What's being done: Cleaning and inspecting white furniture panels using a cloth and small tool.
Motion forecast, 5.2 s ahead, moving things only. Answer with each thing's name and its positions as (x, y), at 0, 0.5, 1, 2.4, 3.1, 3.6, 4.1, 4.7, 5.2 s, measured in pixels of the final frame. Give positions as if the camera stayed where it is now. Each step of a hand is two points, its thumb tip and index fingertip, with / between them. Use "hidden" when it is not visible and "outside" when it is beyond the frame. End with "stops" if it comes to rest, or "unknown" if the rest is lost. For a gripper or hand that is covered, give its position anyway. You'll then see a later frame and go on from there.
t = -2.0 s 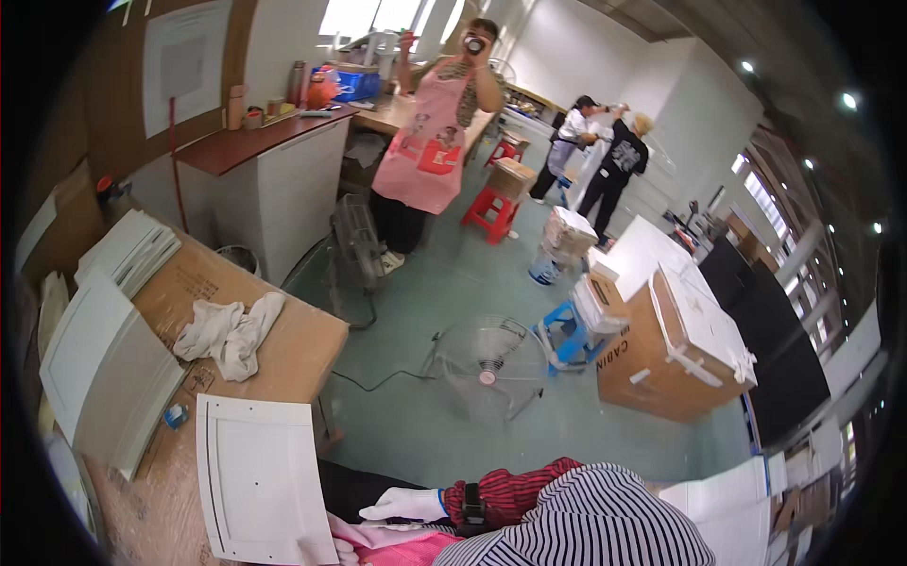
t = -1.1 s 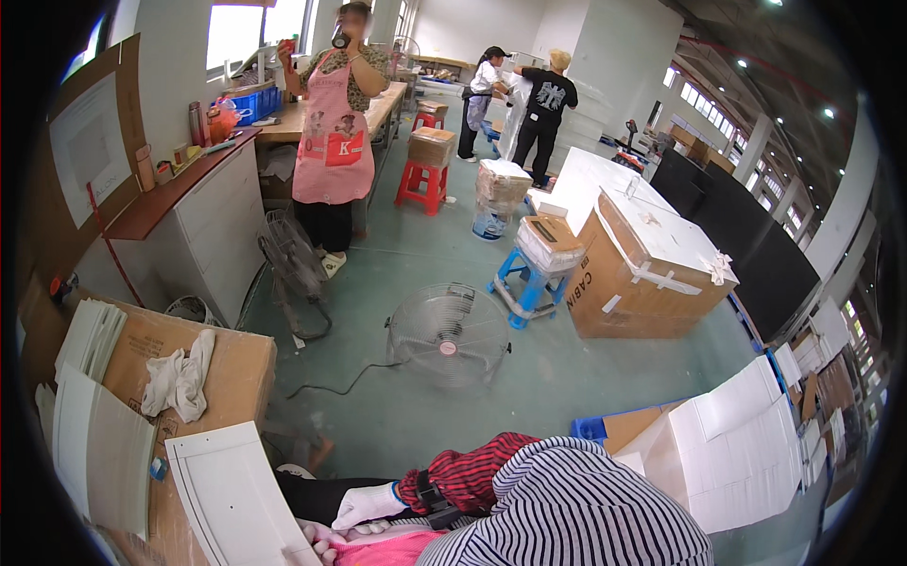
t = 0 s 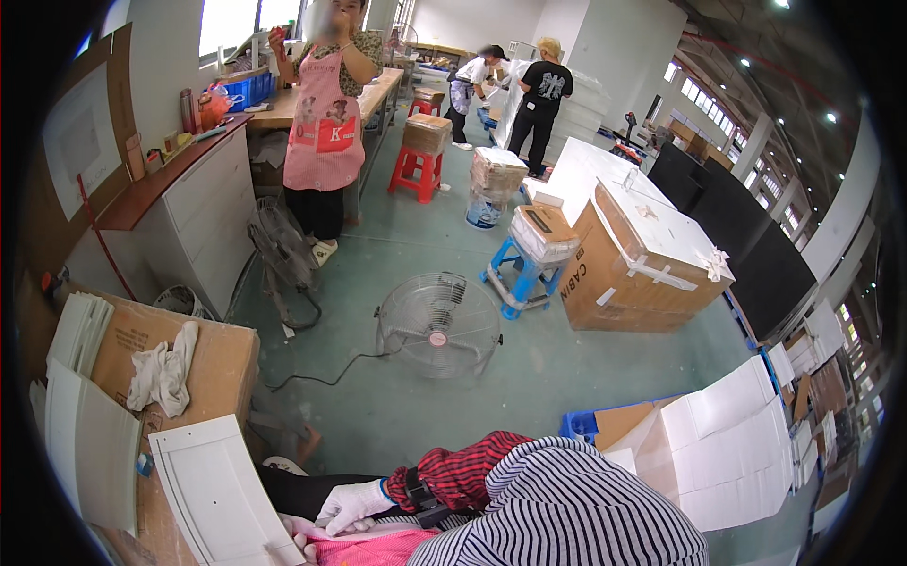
right hand: (333, 532)/(343, 533) (330, 528)/(338, 531) (328, 523)/(335, 529) (326, 521)/(327, 528) (324, 520)/(331, 528) (322, 519)/(326, 525) (322, 519)/(327, 526) (326, 525)/(337, 527) (325, 526)/(338, 528)

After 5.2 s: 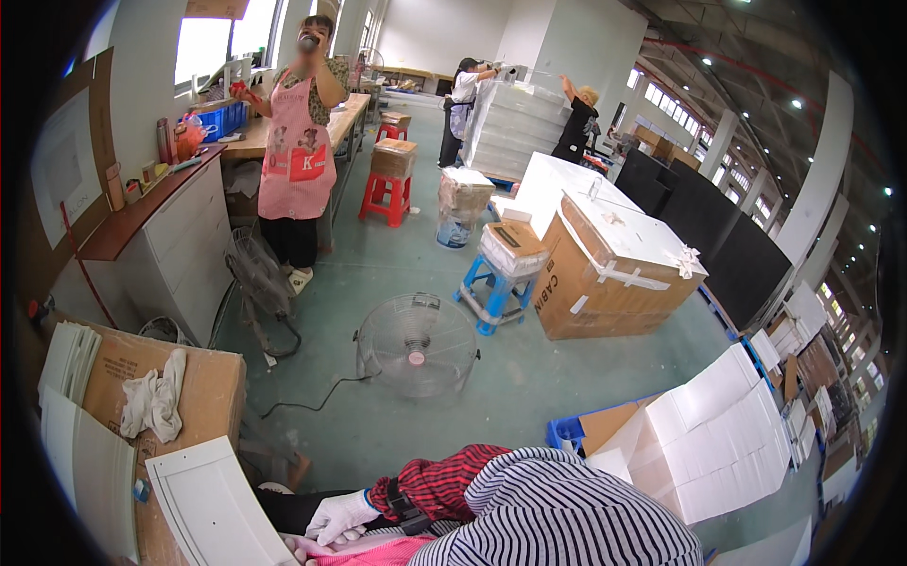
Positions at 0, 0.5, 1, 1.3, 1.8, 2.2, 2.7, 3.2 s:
left hand: (279, 565)/(282, 541) (273, 564)/(282, 540) outside/(279, 538) (264, 565)/(278, 541) (278, 563)/(280, 542) (286, 563)/(284, 543) (291, 564)/(282, 544) (302, 563)/(280, 545)

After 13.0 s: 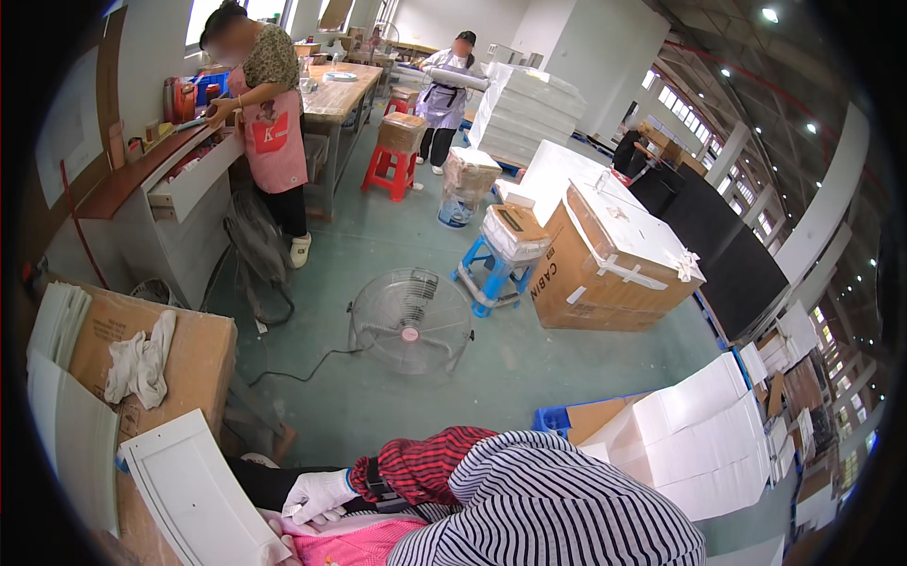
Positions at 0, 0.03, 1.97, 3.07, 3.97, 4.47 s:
small metal blade tool: (293, 511) (294, 511) (278, 448) (246, 509) (205, 417) (201, 396)
left hand: (270, 547)/(254, 524) (270, 548)/(254, 525) (260, 560)/(249, 529) (255, 541)/(264, 516) (247, 544)/(275, 518) (247, 545)/(276, 518)
right hand: (300, 521)/(314, 520) (300, 521)/(313, 521) (284, 446)/(282, 459) (260, 506)/(242, 499) (221, 426)/(208, 424) (213, 410)/(201, 404)

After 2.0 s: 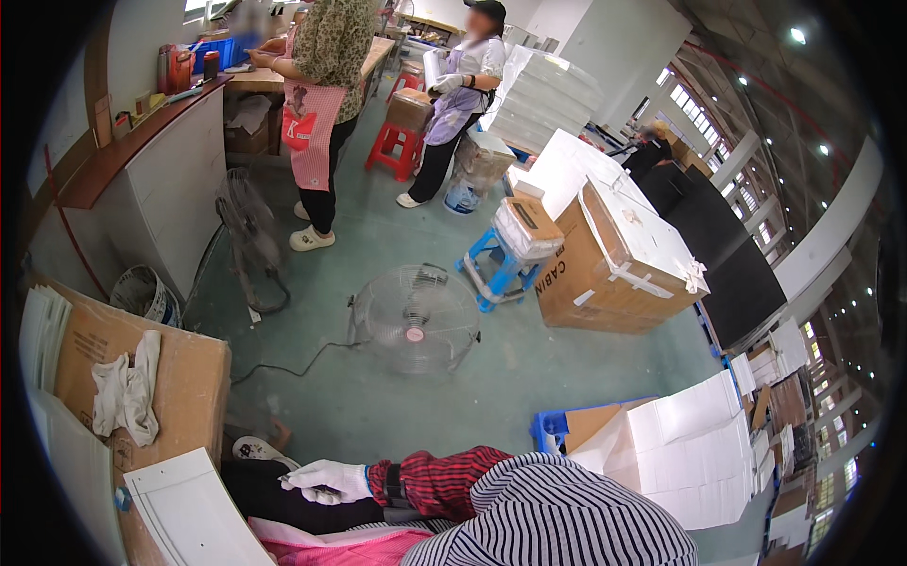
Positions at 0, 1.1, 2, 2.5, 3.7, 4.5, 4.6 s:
white cabinet panel: (191, 518) (208, 527) (211, 528) (214, 527) (220, 544) (182, 565) (180, 565)
small metal blade tool: (283, 478) (260, 552) (203, 453) (197, 433) (210, 398) (233, 524) (237, 525)
left hand: outside/(262, 563) outside/(275, 549) outside/(287, 551) outside/(287, 550) outside (243, 536)/(175, 517) (242, 535)/(174, 517)
right hand: (291, 478)/(289, 489) (275, 548)/(255, 543) (223, 463)/(208, 460) (213, 448)/(198, 441) (217, 406)/(212, 395) (239, 512)/(233, 519) (243, 513)/(236, 518)

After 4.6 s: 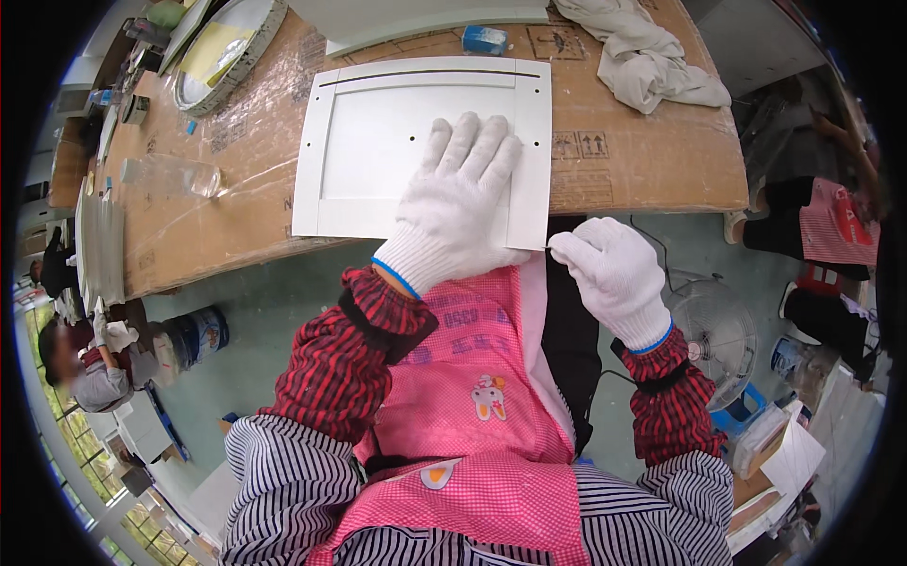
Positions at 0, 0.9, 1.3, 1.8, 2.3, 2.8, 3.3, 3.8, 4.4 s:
white cabinet panel: (417, 146) (416, 148) (416, 147) (416, 148) (416, 149) (415, 149) (414, 150) (409, 149) (391, 203)
small metal blade tool: (548, 248) (550, 240) (549, 244) (550, 245) (548, 247) (548, 250) (552, 251) (624, 221) hidden
left hand: (519, 244)/(511, 137) (524, 238)/(512, 137) (525, 238)/(511, 137) (523, 238)/(513, 136) (522, 239)/(511, 139) (526, 236)/(512, 139) (526, 237)/(514, 138) (527, 356)/(546, 308) (354, 280)/(320, 234)
right hand: (571, 256)/(564, 250) (568, 254)/(565, 247) (569, 252)/(565, 247) (569, 252)/(563, 245) (565, 252)/(562, 245) (562, 255)/(560, 249) (575, 257)/(569, 250) (649, 221)/(626, 209) (641, 256)/(605, 260)

